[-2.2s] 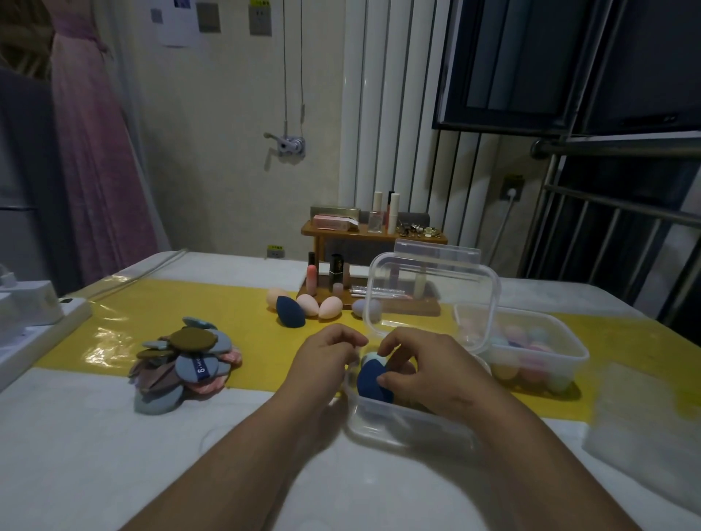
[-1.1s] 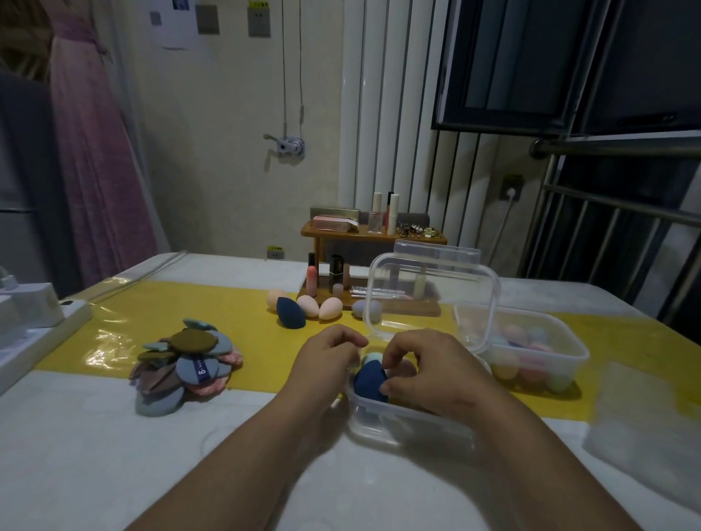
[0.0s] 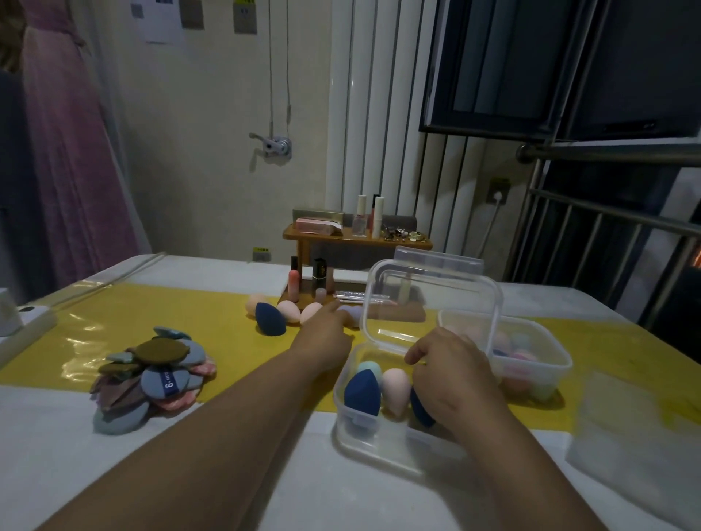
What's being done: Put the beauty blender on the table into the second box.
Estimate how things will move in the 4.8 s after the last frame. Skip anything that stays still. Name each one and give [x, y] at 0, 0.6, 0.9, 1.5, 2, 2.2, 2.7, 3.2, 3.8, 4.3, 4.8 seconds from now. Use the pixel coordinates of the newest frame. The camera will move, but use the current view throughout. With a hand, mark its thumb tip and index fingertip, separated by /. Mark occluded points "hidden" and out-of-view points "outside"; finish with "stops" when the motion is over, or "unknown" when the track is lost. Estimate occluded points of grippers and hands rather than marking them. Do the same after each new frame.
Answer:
lavender gourd-shaped makeup sponge: [353, 315] [348, 310] [323, 317] [384, 345] [401, 402] stops
left hand: [349, 335]/[356, 310] [356, 337]/[361, 317] [328, 324]/[338, 312] [371, 360]/[363, 338] [352, 379]/[365, 371] [353, 381]/[365, 372] [353, 382]/[366, 371] [353, 383]/[365, 373] [353, 384]/[365, 373] [353, 382]/[365, 372] [362, 378]/[369, 362]
right hand: [426, 366]/[402, 351] [422, 365]/[401, 351] [418, 368]/[401, 347] [383, 344]/[391, 328] [394, 388]/[407, 382] [392, 403]/[409, 390] [390, 409]/[395, 394] [376, 411]/[396, 386] [387, 411]/[397, 390] [389, 415]/[394, 388] [392, 364]/[381, 336]

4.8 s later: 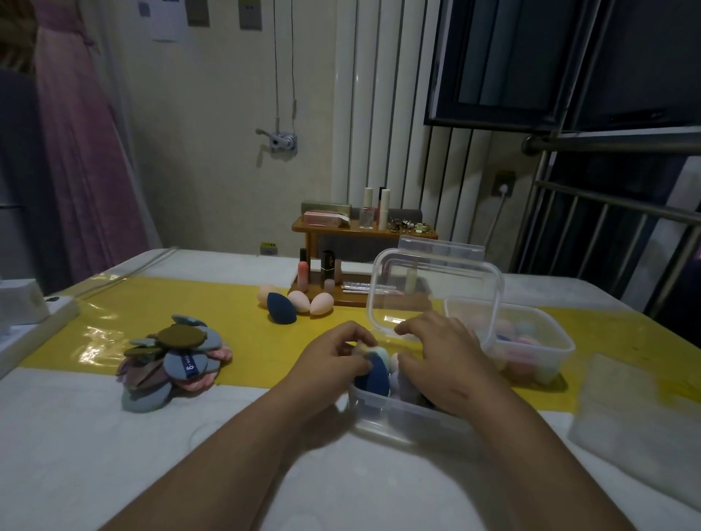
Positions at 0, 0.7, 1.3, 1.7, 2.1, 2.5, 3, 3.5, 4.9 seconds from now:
navy makeup sponge: [282, 309] [278, 302] [328, 293] [417, 324] [439, 341] [430, 383] [426, 386] [428, 388] [437, 391]
left hand: [371, 361]/[378, 345] [302, 321]/[288, 298] [327, 303]/[325, 273] [411, 343]/[408, 303] [424, 386]/[418, 370] [402, 383]/[401, 371] [408, 379]/[401, 368] [405, 379]/[402, 367] [414, 387]/[406, 364]
right hand: [400, 348]/[389, 321] [403, 347]/[390, 318] [410, 339]/[391, 314] [403, 318]/[406, 305] [433, 324]/[435, 317] [421, 362]/[416, 358] [416, 392]/[411, 376] [411, 378]/[415, 371] [417, 362]/[416, 351]

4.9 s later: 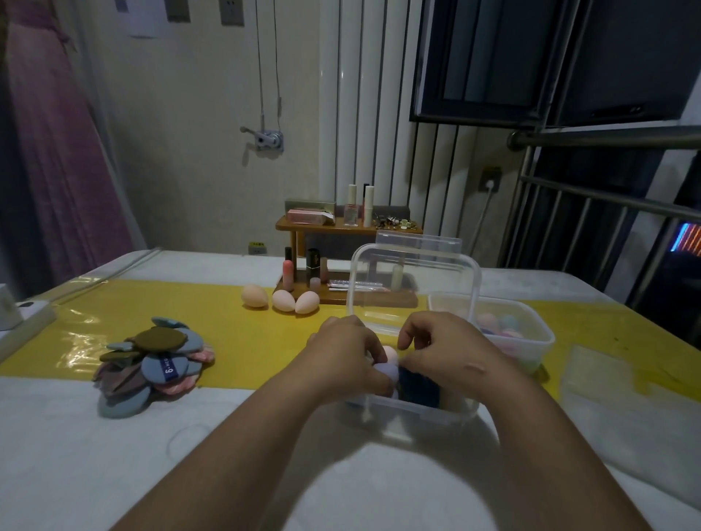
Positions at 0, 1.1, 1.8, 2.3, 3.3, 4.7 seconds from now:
pink makeup sponge: [307, 302] [309, 299] [320, 294] [405, 312] [450, 390] hidden
left hand: [397, 384]/[389, 361] [322, 324]/[322, 303] [323, 291]/[326, 291] [396, 350]/[390, 337] [401, 369]/[418, 378] [365, 367]/[399, 368]
right hand: [400, 359]/[398, 347] [392, 330]/[372, 319] [399, 331]/[377, 323] [406, 310]/[412, 302] [452, 372]/[446, 374] [398, 344]/[382, 340]

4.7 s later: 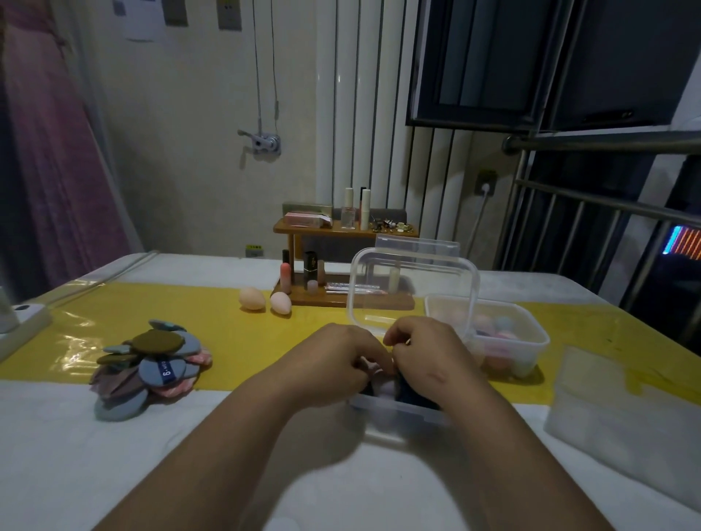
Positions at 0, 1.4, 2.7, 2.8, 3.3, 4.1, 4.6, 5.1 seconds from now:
pink makeup sponge: [280, 303] [354, 314] [352, 399] [352, 395] [354, 400] stops
left hand: [363, 368]/[396, 369] [341, 312]/[331, 310] [341, 356]/[359, 375] [341, 356]/[358, 373] [347, 374]/[357, 376] [333, 352]/[336, 333] [275, 316]/[264, 289] [260, 309]/[257, 288]
right hand: [395, 345]/[379, 341] [360, 327]/[363, 303] [352, 389]/[346, 385] [356, 386]/[355, 379] [364, 390]/[351, 390] [369, 360]/[361, 360] [377, 358]/[352, 363] [378, 357]/[352, 366]

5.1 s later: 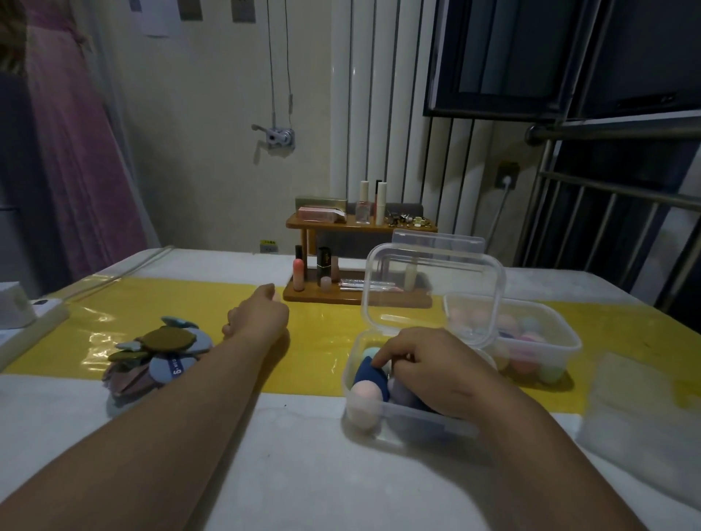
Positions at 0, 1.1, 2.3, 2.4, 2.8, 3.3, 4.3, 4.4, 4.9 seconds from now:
peach makeup sponge: [261, 291] [383, 359] [412, 399] [411, 403] [409, 406] [408, 416] [402, 415] [402, 413] [399, 410]
left hand: [272, 305]/[270, 285] [379, 375]/[386, 340] [407, 390]/[408, 378] [405, 391]/[407, 382] [404, 393]/[404, 384] [400, 398]/[424, 391] [372, 378]/[403, 387] [363, 369]/[398, 382] [361, 329]/[382, 306]
right hand: [395, 359]/[367, 368] [422, 392]/[408, 372] [412, 382]/[413, 373] [408, 381]/[413, 373] [422, 386]/[414, 375] [413, 387]/[415, 376] [419, 387]/[417, 384] [426, 371]/[416, 380] [417, 357]/[402, 366]

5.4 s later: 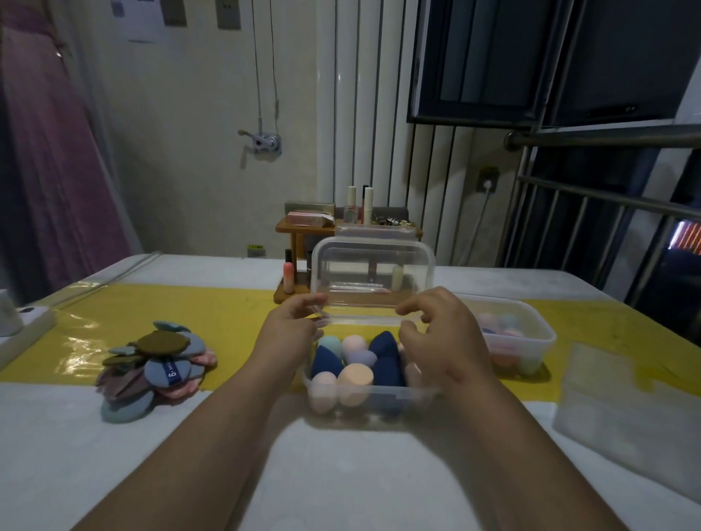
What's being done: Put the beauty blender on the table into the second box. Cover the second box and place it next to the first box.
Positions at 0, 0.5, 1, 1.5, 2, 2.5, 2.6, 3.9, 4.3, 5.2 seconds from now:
navy makeup sponge: [325, 363] [302, 349] [302, 349] [302, 349] [302, 349] [302, 349] [302, 349] [258, 316] [255, 311] [256, 310]
lavender gourd-shaped makeup sponge: [360, 358] [337, 350] [337, 350] hidden hidden hidden hidden hidden hidden hidden
navy makeup sponge: [387, 376] [358, 360] [358, 360] [358, 360] [358, 360] [358, 360] [358, 360] [308, 326] [305, 321] [303, 313]
pink makeup sponge: [416, 376] [387, 360] [387, 360] [387, 360] [387, 360] [387, 360] [387, 360] hidden hidden hidden
pink makeup sponge: [322, 392] [295, 375] [295, 375] [295, 375] [295, 375] [295, 375] [295, 375] hidden hidden hidden
peach makeup sponge: [354, 384] [327, 366] [327, 366] [327, 366] [327, 366] [327, 366] [327, 366] [282, 328] [281, 322] hidden
clear plastic box with hinged lid: [369, 385] [342, 370] [344, 366] [346, 363] [346, 361] [347, 359] [347, 359] [298, 327] [294, 322] [293, 320]
clear box of pastel sponges: [493, 334] [493, 334] [493, 334] [493, 334] [493, 334] [493, 334] [493, 334] [493, 334] [493, 334] [426, 322]
left hand: [314, 327]/[328, 299] [277, 268]/[296, 266] [281, 291]/[291, 297] [299, 325]/[304, 314] [336, 333]/[325, 321] [331, 382]/[323, 320] [332, 384]/[324, 322] [274, 311]/[252, 298] [264, 302]/[244, 292] [321, 329]/[320, 293]
right hand: [406, 319]/[396, 307] [379, 291]/[408, 261] [413, 285]/[395, 295] [393, 314]/[382, 310] [359, 336]/[366, 315] [364, 389]/[367, 310] [364, 388]/[368, 310] [347, 356]/[325, 311] [353, 343]/[347, 298] [377, 325]/[381, 304]

